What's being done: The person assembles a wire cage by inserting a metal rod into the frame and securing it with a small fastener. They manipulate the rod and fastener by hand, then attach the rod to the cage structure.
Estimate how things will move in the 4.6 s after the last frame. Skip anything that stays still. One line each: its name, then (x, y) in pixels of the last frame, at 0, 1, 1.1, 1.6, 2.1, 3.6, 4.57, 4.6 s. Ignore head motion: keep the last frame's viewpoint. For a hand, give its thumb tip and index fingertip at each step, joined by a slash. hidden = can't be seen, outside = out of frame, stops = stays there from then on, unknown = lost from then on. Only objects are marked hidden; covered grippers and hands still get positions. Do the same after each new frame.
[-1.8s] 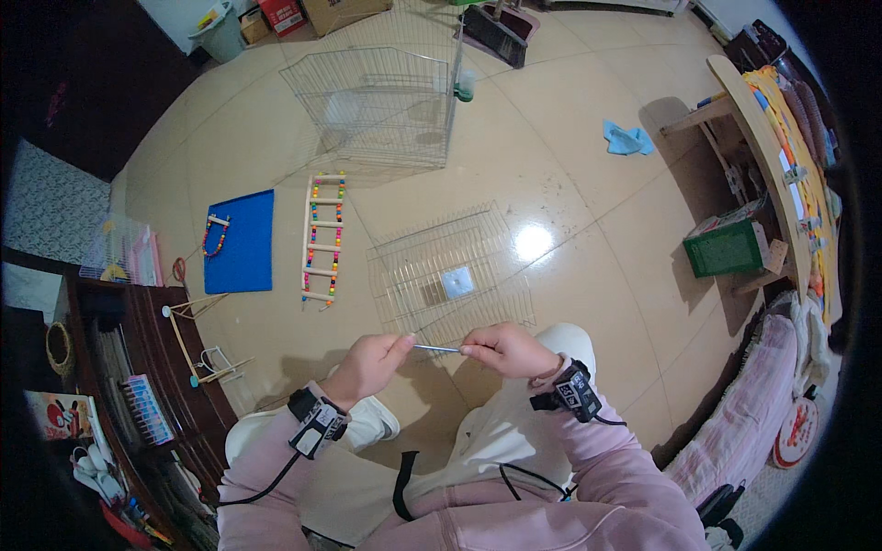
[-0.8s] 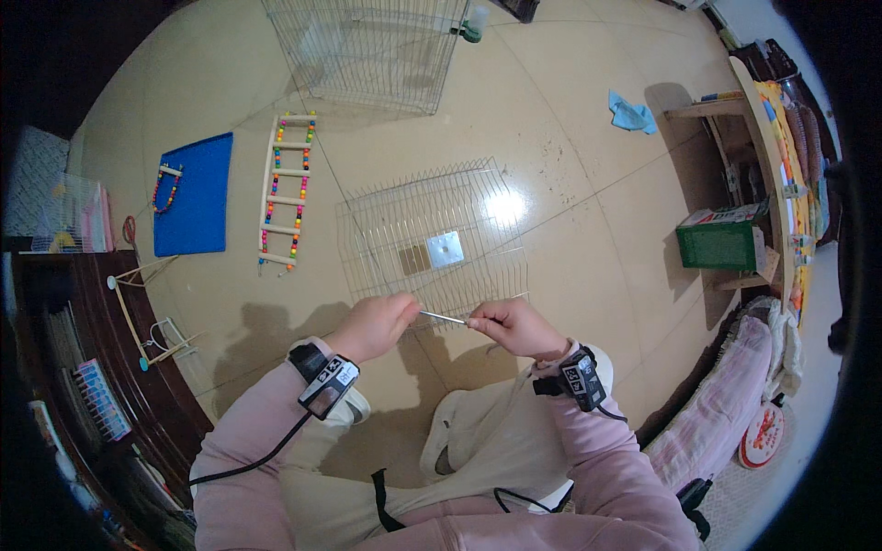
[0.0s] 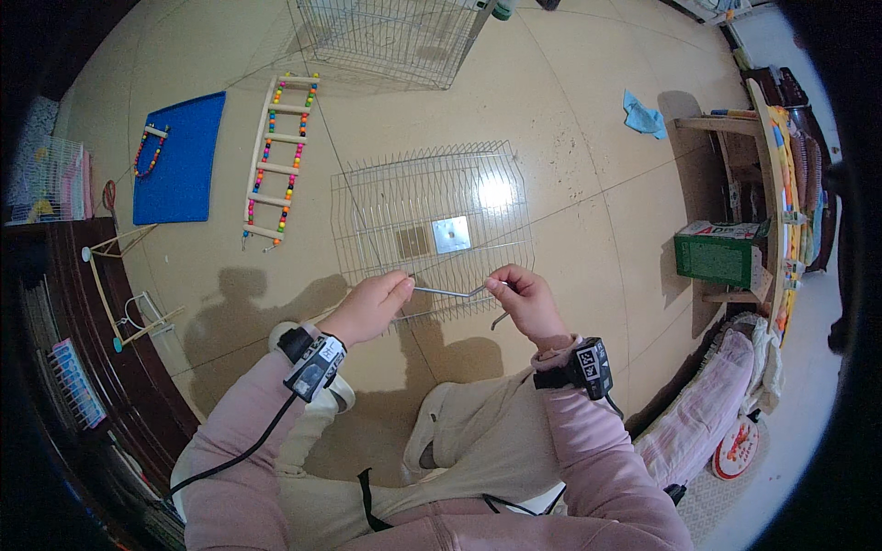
metal hook rod: (460, 293) (476, 239) (475, 238) (465, 230) (459, 231) (421, 285) (411, 293) (411, 293)
wire cage roof panel with square plate: (436, 231) (436, 231) (436, 231) (436, 231) (436, 231) (367, 286) (356, 291) (358, 293)
left hand: (409, 280)/(402, 300) (372, 265)/(381, 270) (362, 264)/(370, 269) (271, 211)/(268, 225) (324, 237)/(330, 245) (360, 306)/(360, 321) (364, 283)/(365, 287) (365, 286)/(366, 288)
right hand: (489, 284)/(488, 286) (497, 239)/(503, 240) (496, 239)/(501, 239) (469, 228)/(470, 225) (469, 237)/(463, 229) (443, 267)/(438, 269) (438, 277)/(440, 286) (440, 277)/(441, 286)

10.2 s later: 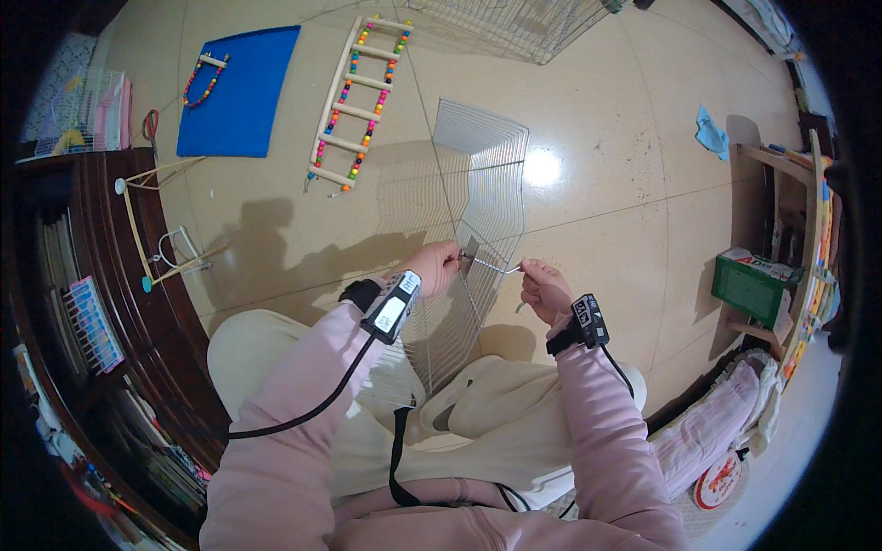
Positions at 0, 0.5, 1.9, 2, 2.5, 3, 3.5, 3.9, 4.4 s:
metal hook rod: (503, 270) (506, 268) (506, 273) (508, 270) (517, 241) (521, 229) (555, 235) (557, 236) (564, 236)
wire cage roof panel with square plate: (469, 258) (471, 256) (474, 261) (473, 262) (484, 228) (484, 222) (490, 227) (486, 226) (494, 225)
small metal nut: (462, 255) hidden hidden hidden hidden hidden hidden hidden (488, 225)
left hand: (461, 262)/(452, 268) (467, 247)/(463, 264) (468, 258)/(463, 262) (467, 255)/(461, 256) (478, 221)/(473, 230) (477, 213)/(475, 221) (481, 219)/(480, 226) (478, 221)/(475, 223) (486, 215)/(480, 233)
right hand: (526, 260)/(524, 270) (528, 256)/(525, 264) (525, 259)/(526, 271) (527, 257)/(528, 268) (537, 230)/(537, 242) (530, 224)/(536, 217) (503, 234)/(506, 228) stops

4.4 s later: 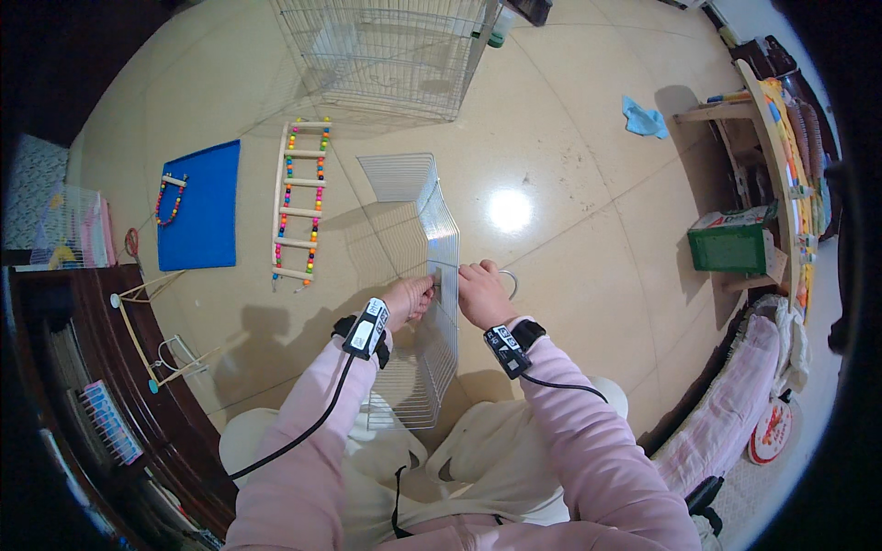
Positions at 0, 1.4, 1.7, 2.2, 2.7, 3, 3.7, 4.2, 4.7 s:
left hand: (431, 276)/(429, 294) (438, 278)/(435, 295) (439, 281)/(438, 296) (439, 293)/(438, 288) (441, 296)/(438, 292) (444, 294)/(438, 293) (443, 302)/(436, 298) (438, 303)/(439, 296) (442, 287)/(440, 304)

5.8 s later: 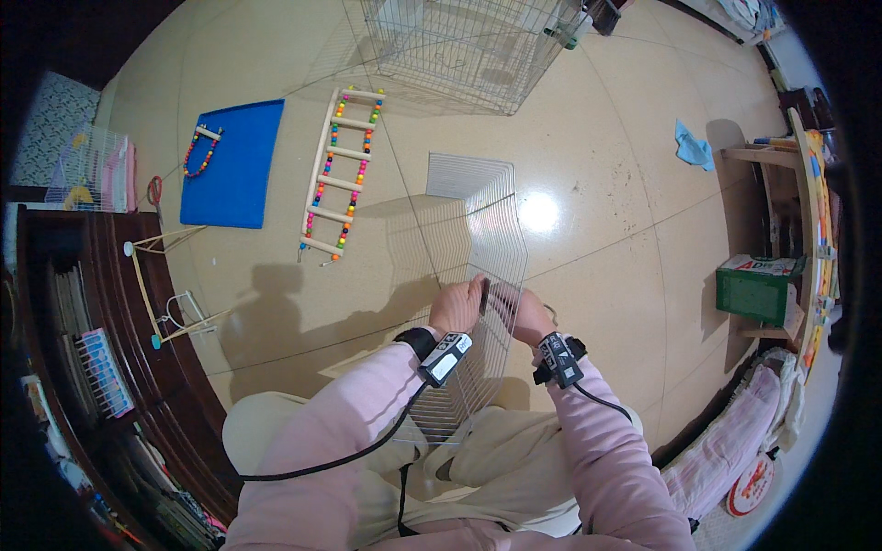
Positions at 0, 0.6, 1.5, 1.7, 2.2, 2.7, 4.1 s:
metal hook rod: (549, 310) (548, 298) (550, 306) (559, 307) (547, 299) (557, 285) (518, 290)
wire cage roof panel with square plate: (482, 295) (479, 293) (481, 288) (484, 282) (471, 284) (468, 282) (481, 271)
left hand: (481, 282)/(471, 295) (478, 278)/(468, 303) (473, 272)/(469, 302) (476, 280)/(470, 297) (466, 298)/(462, 301) (417, 273)/(421, 270) (495, 305)/(486, 301)
right hand: (494, 300)/(490, 294) (493, 300)/(494, 297) (493, 293)/(492, 292) (498, 285)/(499, 285) (495, 289)/(493, 287) (513, 289)/(509, 283) (491, 295)/(497, 290)

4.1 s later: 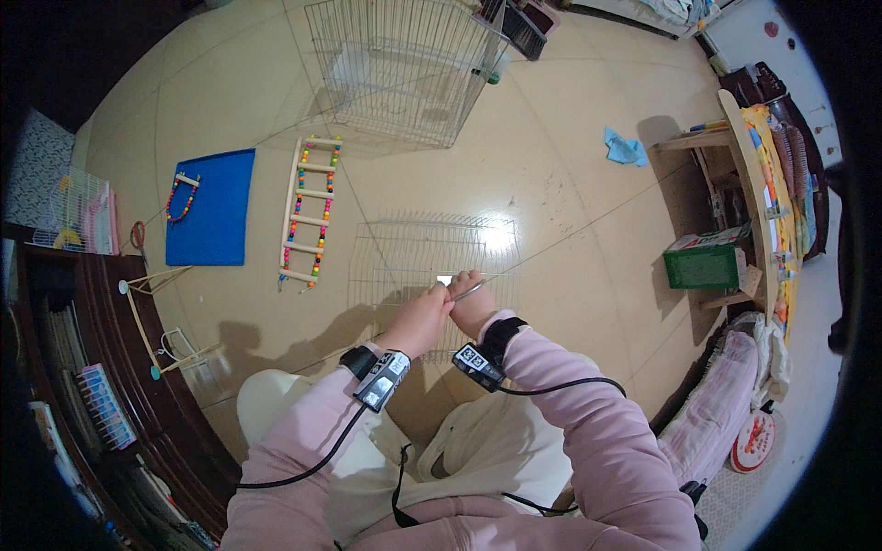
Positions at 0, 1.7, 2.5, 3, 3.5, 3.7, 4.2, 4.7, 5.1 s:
metal hook rod: (467, 291) (477, 228) (400, 197) (408, 170) (408, 155) (404, 161) (478, 192) (475, 281) (466, 296)
wire cage roof panel with square plate: (436, 281) (451, 259) (368, 239) (375, 234) (368, 235) (352, 253) (348, 277) (411, 289) (412, 306)
left hand: (449, 303)/(441, 302) (311, 255)/(314, 243) unknown
right hand: (447, 300)/(452, 295) (489, 226)/(493, 246) (410, 172)/(426, 200) (417, 155)/(430, 185) (420, 136)/(423, 168) (422, 130)/(421, 173) (532, 155)/(512, 180) (492, 269)/(478, 274) (469, 299)/(457, 308)

